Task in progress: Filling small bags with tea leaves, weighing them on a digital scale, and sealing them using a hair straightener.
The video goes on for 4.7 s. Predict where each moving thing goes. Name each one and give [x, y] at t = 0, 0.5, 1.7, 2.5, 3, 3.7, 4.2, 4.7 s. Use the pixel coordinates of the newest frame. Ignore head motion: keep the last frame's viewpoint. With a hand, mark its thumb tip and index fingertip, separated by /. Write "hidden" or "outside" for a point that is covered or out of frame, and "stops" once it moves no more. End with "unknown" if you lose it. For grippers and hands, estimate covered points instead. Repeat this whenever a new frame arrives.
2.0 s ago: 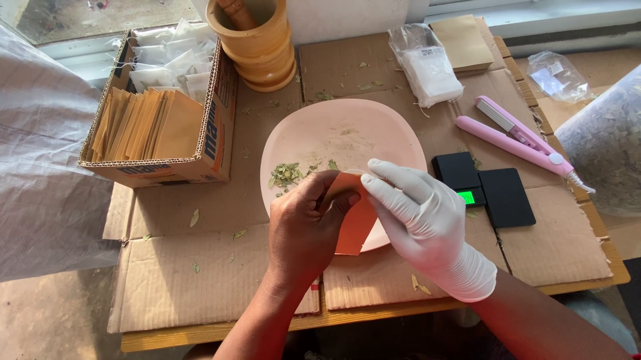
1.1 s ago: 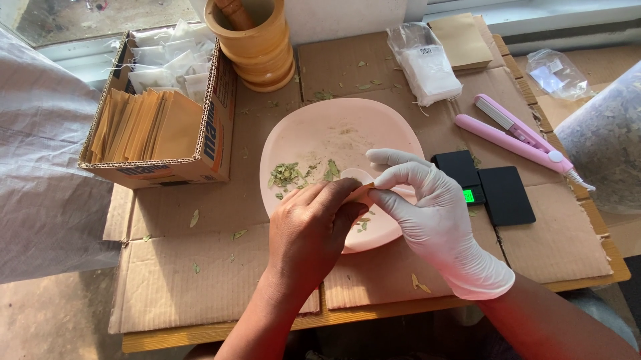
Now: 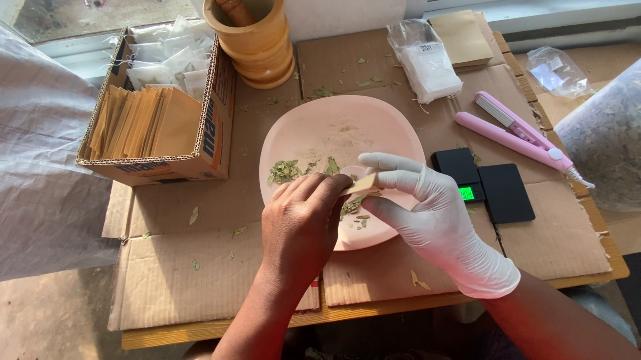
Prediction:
small kraft paper pouch: [361, 186] [364, 184] [352, 185] [352, 219] [330, 198] [349, 220] [356, 226] [357, 228]
left hand: [349, 193]/[349, 186] [337, 196]/[342, 180] [310, 189]/[316, 171] [350, 248]/[356, 179] [323, 235]/[331, 163] [342, 250]/[356, 180] [351, 254]/[366, 189] [347, 245]/[364, 192]
right hand: [358, 205]/[361, 190] [368, 193]/[361, 183] [369, 200]/[358, 192] [400, 204]/[355, 170] [363, 207]/[355, 201] [379, 226]/[402, 233] [398, 228]/[408, 235] [380, 232]/[384, 216]

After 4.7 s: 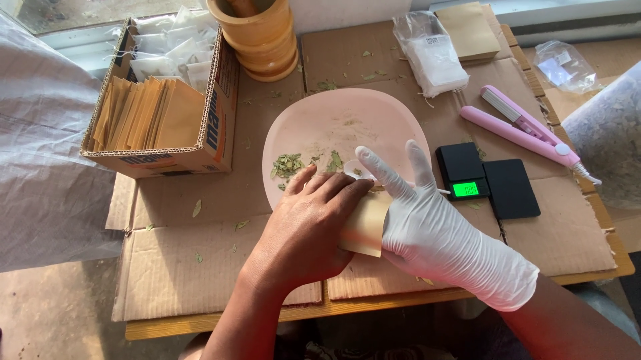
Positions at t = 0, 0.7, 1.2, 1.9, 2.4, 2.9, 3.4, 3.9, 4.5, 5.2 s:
small kraft paper pouch: [361, 223] [353, 223] [273, 192] [249, 194] [249, 196] [253, 197] [286, 195] [314, 189] [321, 189] [321, 189]
filled white tea bag with string: [299, 247] [299, 247] [299, 247] [299, 247] [293, 247] [301, 237] [350, 199] [365, 182] stops
left hand: [351, 240]/[369, 186] [346, 238]/[358, 189] [274, 214]/[281, 162] [253, 221]/[251, 163] [261, 224]/[253, 165] [256, 228]/[255, 166] [282, 214]/[287, 170] [306, 208]/[312, 163] [313, 211]/[315, 155] [317, 219]/[314, 152]
right hand: [384, 227]/[388, 212] [378, 219]/[392, 240] [354, 209]/[339, 186] [288, 228]/[311, 215] [280, 230]/[302, 211] [305, 217]/[297, 205] [363, 175]/[368, 173] [373, 171]/[379, 163] [376, 165]/[385, 163] [373, 166]/[383, 166]

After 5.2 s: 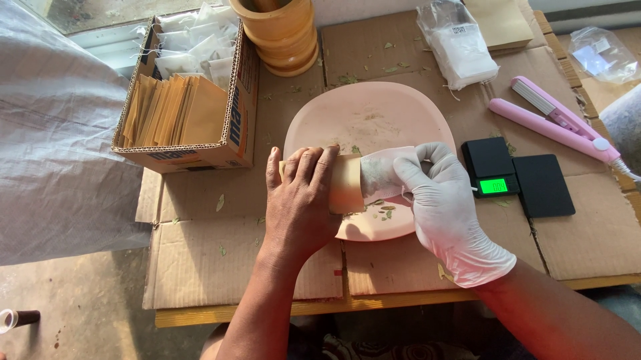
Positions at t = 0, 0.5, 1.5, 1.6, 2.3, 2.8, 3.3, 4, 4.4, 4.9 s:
small kraft paper pouch: [340, 184] [339, 181] [339, 182] [339, 182] [342, 183] [344, 185] [347, 188] [347, 204] [359, 218] [365, 220]
filled white tea bag with string: [388, 174] [385, 175] [381, 179] [379, 180] [387, 179] [385, 181] [386, 188] [383, 210] [392, 235] [395, 243]
left hand: [336, 214]/[334, 146] [333, 213]/[330, 146] [336, 215]/[332, 147] [335, 215]/[332, 147] [340, 216]/[334, 147] [338, 212]/[338, 149] [337, 213]/[345, 152] [366, 240]/[363, 167] [361, 247]/[385, 184] [373, 246]/[402, 192]
right hand: [394, 161]/[405, 161] [389, 162]/[405, 165] [386, 169]/[399, 173] [384, 172]/[397, 174] [378, 180]/[390, 150] [379, 179]/[387, 151] [384, 182]/[391, 153] [401, 242]/[381, 198] [393, 230]/[381, 219] [393, 226]/[380, 217]

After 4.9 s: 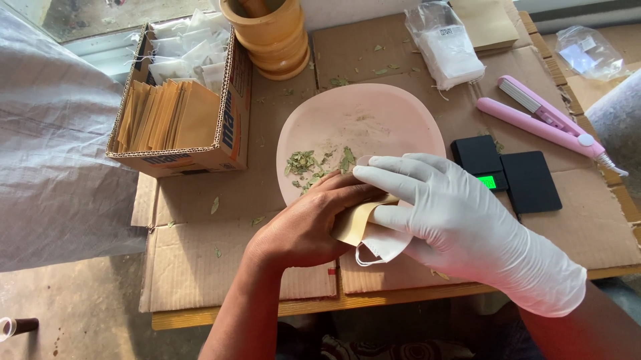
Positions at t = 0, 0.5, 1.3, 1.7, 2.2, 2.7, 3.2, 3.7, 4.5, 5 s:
small kraft paper pouch: [356, 219] [359, 167] [327, 187] stops
filled white tea bag with string: [385, 240] [385, 202] hidden hidden hidden hidden hidden hidden hidden hidden
left hand: [364, 244]/[391, 191] [341, 180]/[306, 127] [315, 172]/[306, 135] [319, 171]/[310, 136] [315, 171]/[306, 137] stops
right hand: [381, 224]/[369, 215] [386, 185]/[376, 174] [361, 207]/[353, 193] [362, 203]/[353, 171] [359, 209]/[348, 173] [356, 220]/[355, 177] [359, 218]/[341, 177] [362, 215]/[352, 170] [358, 218]/[347, 171] [360, 221]/[354, 167]

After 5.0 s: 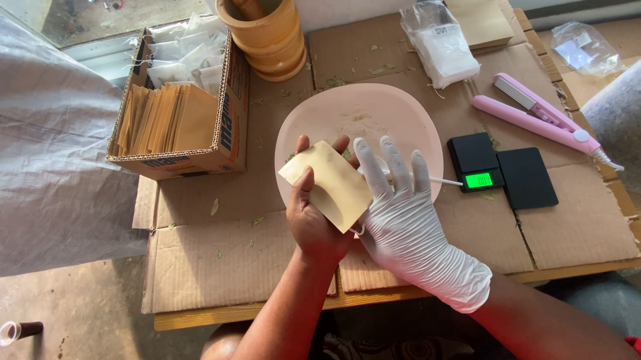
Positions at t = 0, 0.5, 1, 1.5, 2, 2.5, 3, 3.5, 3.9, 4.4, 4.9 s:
small kraft paper pouch: [327, 186] [324, 182] [327, 183] [326, 184] [302, 172] [311, 175] [320, 178] stops
left hand: [310, 169]/[306, 139] [306, 166]/[304, 140] [312, 167]/[309, 141] [310, 167]/[307, 141] [270, 158]/[277, 136] [279, 160]/[285, 143] [289, 163]/[297, 146] stops
right hand: [358, 219]/[350, 166] [359, 216]/[341, 177] [354, 210]/[354, 154] [354, 216]/[351, 158] [357, 204]/[340, 186] [338, 206]/[341, 196] [352, 190]/[352, 188] [366, 194]/[355, 200] [356, 211]/[353, 202] [367, 199]/[349, 189] [354, 214]/[345, 207]

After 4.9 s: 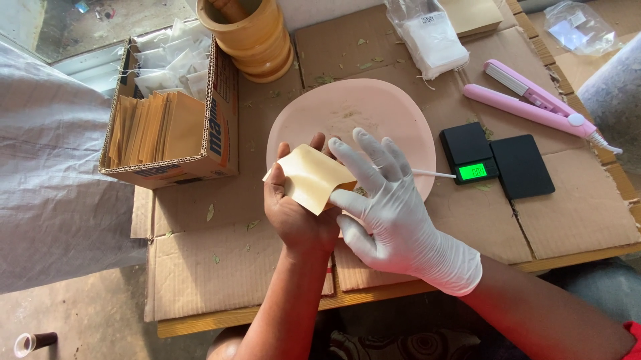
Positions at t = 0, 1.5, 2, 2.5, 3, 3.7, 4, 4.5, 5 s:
small kraft paper pouch: [309, 178] [305, 177] [313, 177] [313, 177] [303, 176] [344, 174] [362, 203] [357, 205] [356, 203]
left hand: [278, 166]/[286, 148] [273, 163]/[281, 144] [280, 164]/[289, 146] [279, 163]/[288, 143] [270, 164]/[277, 144] [310, 172]/[295, 137] [344, 208]/[339, 174] [346, 209]/[347, 199] [341, 191]/[347, 183]
right hand: [344, 212]/[336, 206] [344, 216]/[332, 187] [328, 230]/[339, 200] [343, 235]/[343, 198] [356, 196]/[351, 169] [383, 165]/[370, 121] [381, 171]/[354, 132] [376, 194]/[350, 174] [371, 183]/[365, 169]

